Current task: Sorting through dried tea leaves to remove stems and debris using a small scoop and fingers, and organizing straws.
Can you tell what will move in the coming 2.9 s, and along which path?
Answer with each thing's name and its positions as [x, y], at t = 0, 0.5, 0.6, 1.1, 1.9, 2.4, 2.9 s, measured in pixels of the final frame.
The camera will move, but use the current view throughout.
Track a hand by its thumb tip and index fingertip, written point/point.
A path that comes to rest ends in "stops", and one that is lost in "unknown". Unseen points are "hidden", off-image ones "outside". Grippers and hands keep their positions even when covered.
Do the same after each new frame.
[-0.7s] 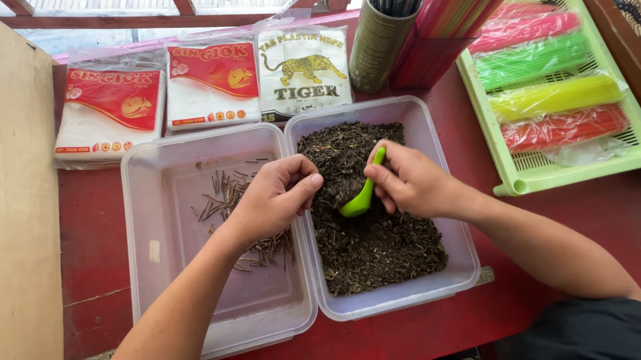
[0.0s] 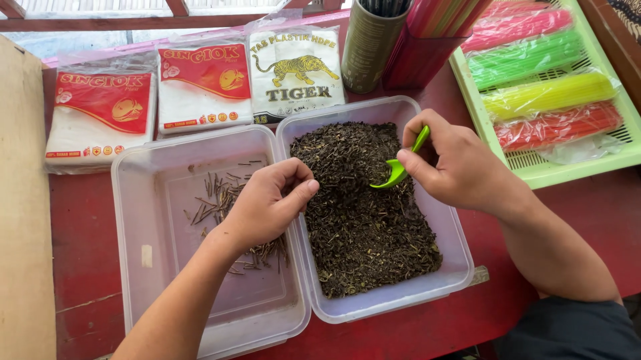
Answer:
small green plastic scoop: [399, 168] [389, 162] [382, 164] [384, 179] [376, 162] [365, 197] [364, 218]
left hand: [312, 181]/[313, 191] [316, 190]/[307, 194] [317, 200]/[309, 198] [330, 192]/[330, 196] [309, 187]/[294, 191] stops
right hand: [402, 156]/[410, 145] [396, 169]/[390, 161] [391, 174]/[384, 168] [392, 188]/[386, 185] [394, 160]/[384, 160] [369, 189]/[372, 191] [360, 206]/[360, 209]

